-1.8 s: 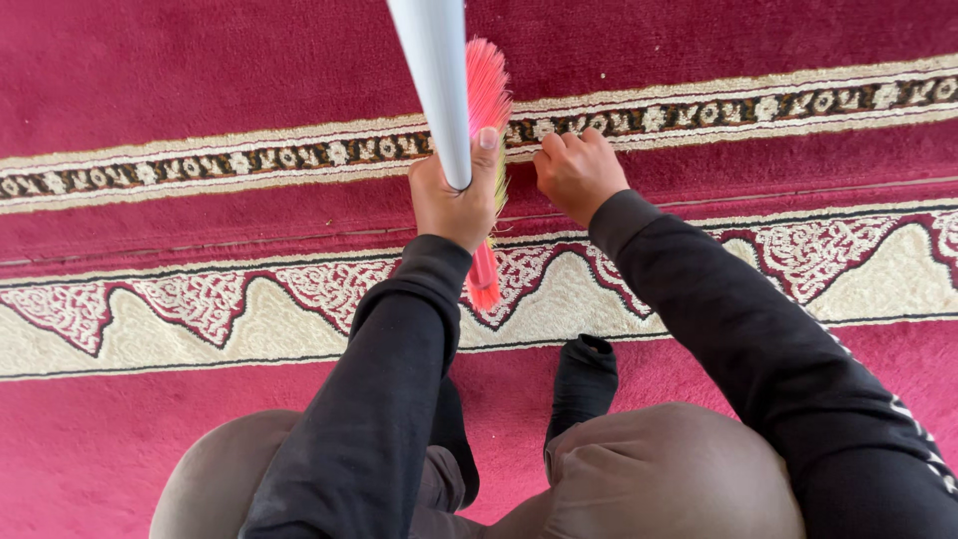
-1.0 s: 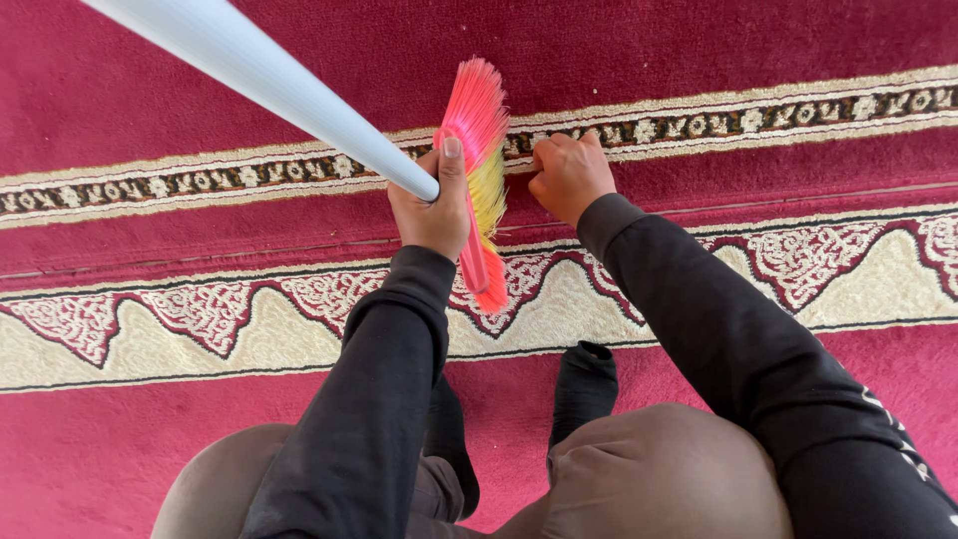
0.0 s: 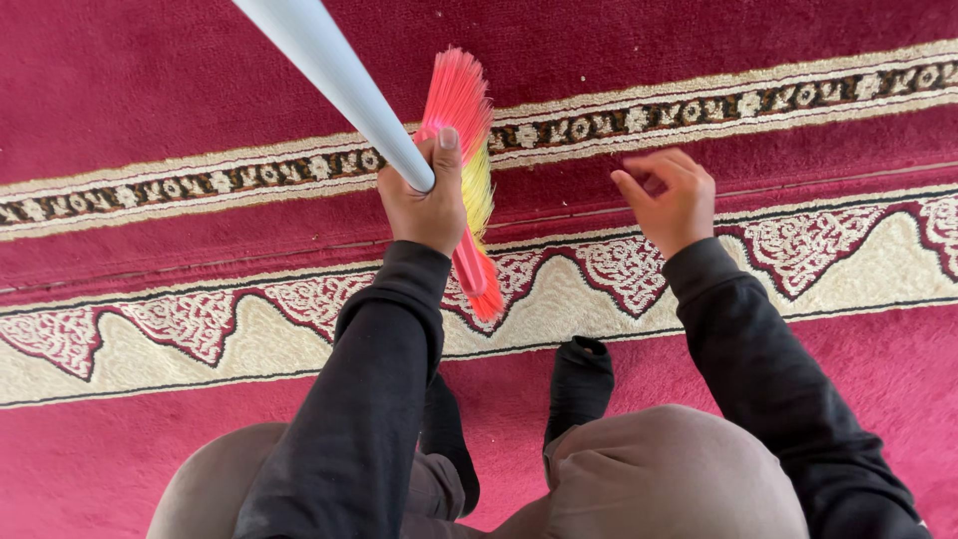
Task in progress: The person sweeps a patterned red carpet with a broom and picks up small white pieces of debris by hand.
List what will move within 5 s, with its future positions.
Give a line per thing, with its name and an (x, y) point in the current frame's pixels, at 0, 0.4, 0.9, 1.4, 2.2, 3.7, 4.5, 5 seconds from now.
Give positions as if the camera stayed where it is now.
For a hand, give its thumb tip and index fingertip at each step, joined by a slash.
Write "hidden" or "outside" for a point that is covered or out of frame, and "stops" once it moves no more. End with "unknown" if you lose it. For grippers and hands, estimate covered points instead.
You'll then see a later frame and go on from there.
broom with pale handle and pink-yellow bristles: (392, 141) (448, 140) (397, 136) (373, 142) (349, 129) outside outside outside
left hand: (447, 134)/(437, 193) (479, 142)/(465, 195) (454, 135)/(438, 194) (434, 138)/(430, 198) (417, 128)/(425, 184) outside outside outside
right hand: (621, 174)/(629, 165) (609, 157)/(618, 158) (641, 71)/(638, 61) (637, 66)/(638, 59) (623, 88)/(630, 70) outside outside outside

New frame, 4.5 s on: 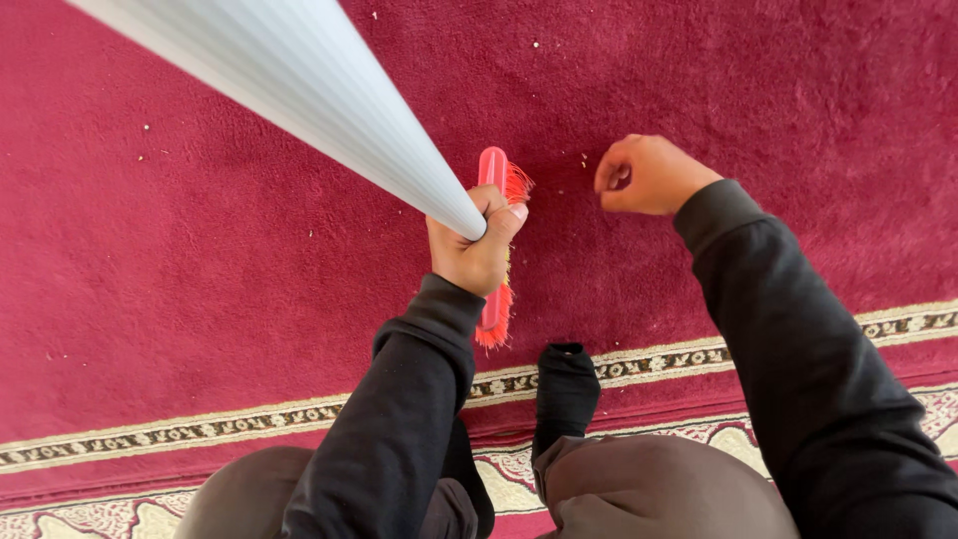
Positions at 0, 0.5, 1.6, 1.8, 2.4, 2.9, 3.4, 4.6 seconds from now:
broom with pale handle and pink-yellow bristles: (427, 186) (420, 187) (395, 140) (388, 149) (387, 152) (355, 162) (345, 172) (330, 173)
left hand: (517, 207)/(492, 242) (493, 209)/(466, 241) (465, 160)/(449, 199) (460, 163)/(445, 203) (458, 169)/(443, 207) (441, 172)/(420, 210) (433, 177)/(413, 217) (402, 185)/(389, 225)
right hand: (604, 192)/(601, 183) (593, 139)/(594, 134) (553, 73)/(551, 47) (554, 78)/(552, 58) (574, 67)/(577, 65) (615, 28)/(617, 0) (626, 15)/(625, 7) (500, 118)/(512, 111)

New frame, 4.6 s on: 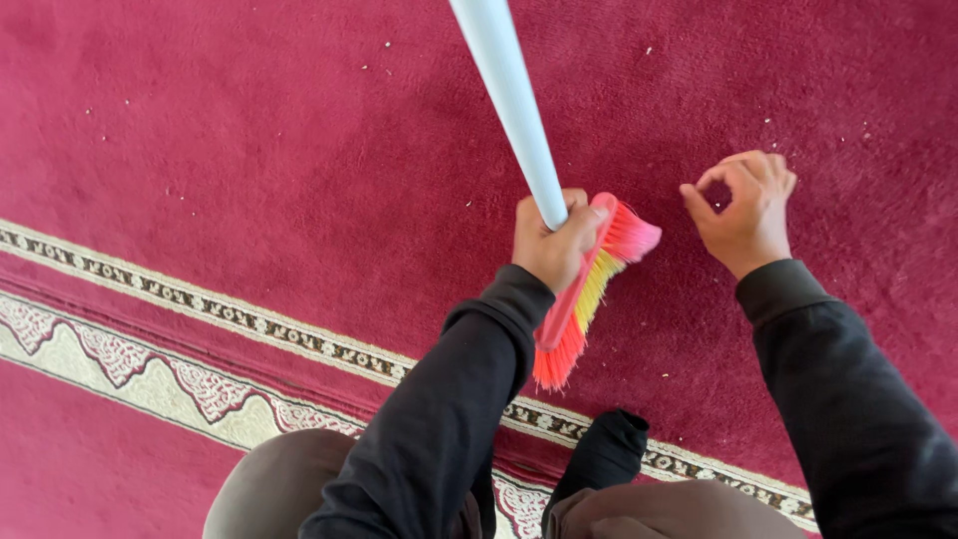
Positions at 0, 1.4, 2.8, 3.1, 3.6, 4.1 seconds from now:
broom with pale handle and pink-yellow bristles: (537, 168) outside (259, 93) (260, 90) (256, 84) (247, 92)
left hand: (596, 209)/(564, 238) outside/(211, 15) (325, 143)/(295, 154) (325, 137)/(299, 148) (336, 133)/(308, 143) (324, 136)/(297, 147)
right hand: (689, 189)/(706, 189) (605, 183)/(602, 173) (479, 216)/(483, 209) (492, 205)/(496, 185) (497, 198)/(501, 181) (566, 84)/(566, 43)

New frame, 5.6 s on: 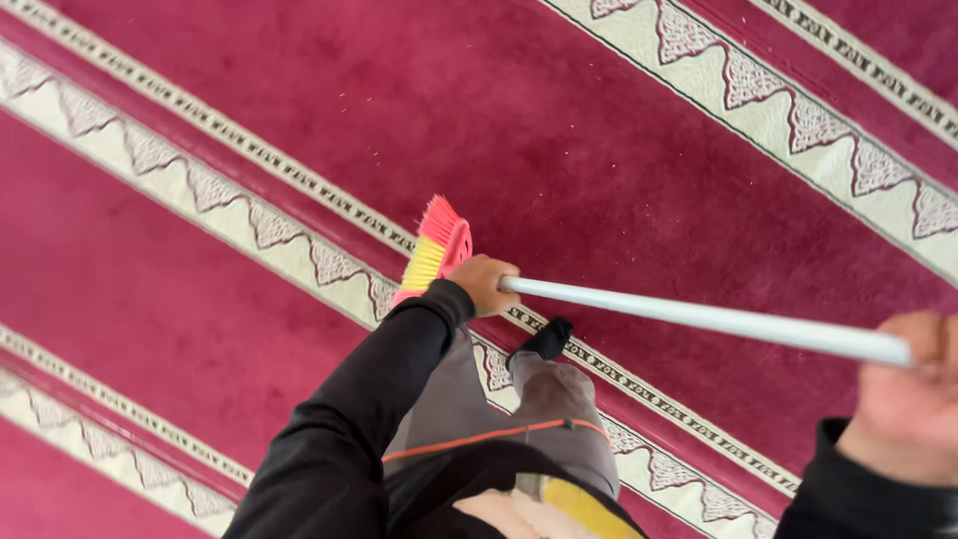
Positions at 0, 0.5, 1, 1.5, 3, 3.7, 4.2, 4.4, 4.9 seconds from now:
broom with pale handle and pink-yellow bristles: (591, 298) (408, 339) (237, 293) (222, 364) (95, 201) (46, 244) (87, 235) (46, 266) (99, 287)
left hand: (515, 296)/(506, 292) (437, 332)/(435, 329) (298, 299)/(294, 283) (285, 349)/(275, 338) (219, 231)/(211, 224) (191, 270)/(177, 265) (231, 265)/(222, 260) (189, 299)/(186, 293) (240, 319)/(234, 312)
right hand: outside (560, 483)/(568, 491) (192, 373)/(193, 387) (145, 455)/(165, 488) outside outside outside outside outside

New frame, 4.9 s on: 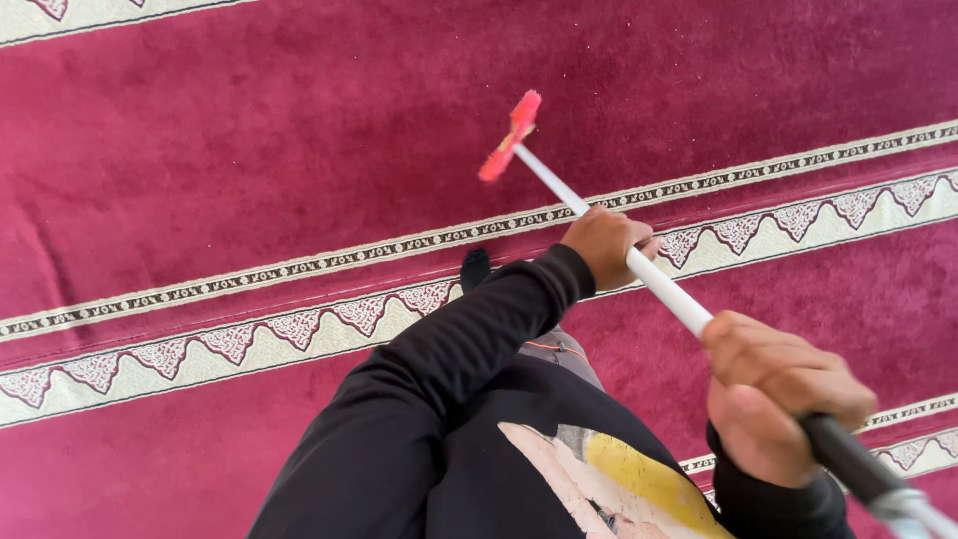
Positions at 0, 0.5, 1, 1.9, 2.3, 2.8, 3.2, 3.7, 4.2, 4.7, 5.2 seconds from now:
broom with pale handle and pink-yellow bristles: (629, 258) (652, 254) (687, 250) (826, 291) (802, 333) (736, 378) (888, 384) (954, 350) outside outside outside
left hand: (656, 249)/(636, 256) (669, 249)/(651, 255) (690, 246)/(668, 252) (812, 280)/(784, 295) (804, 319)/(776, 325) (723, 357)/(699, 366) (867, 360)/(831, 364) (921, 326)/(889, 332) (922, 297)/(894, 301) (926, 323)/(898, 326) (909, 327)/(885, 331)
right hand: (733, 390)/(764, 409) (707, 367)/(742, 396) (770, 342)/(806, 368) outside (907, 490)/(941, 504) (900, 488)/(912, 503) outside outside outside outside outside

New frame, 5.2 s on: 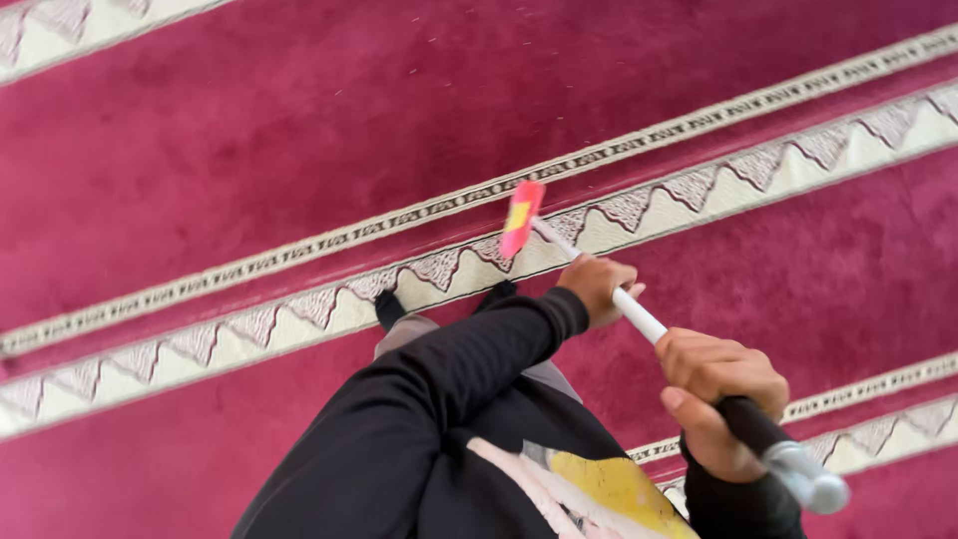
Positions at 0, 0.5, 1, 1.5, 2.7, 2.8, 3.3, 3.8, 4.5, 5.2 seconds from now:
broom with pale handle and pink-yellow bristles: (617, 295) (356, 300) (87, 306) outside outside outside outside outside outside outside
left hand: (640, 292)/(621, 300) (420, 271)/(408, 286) (171, 278)/(158, 299) (71, 247)/(64, 271) outside outside outside outside outside outside
right hand: (676, 393)/(716, 410) (421, 386)/(463, 369) (58, 295)/(110, 313) outside outside outside outside outside outside outside

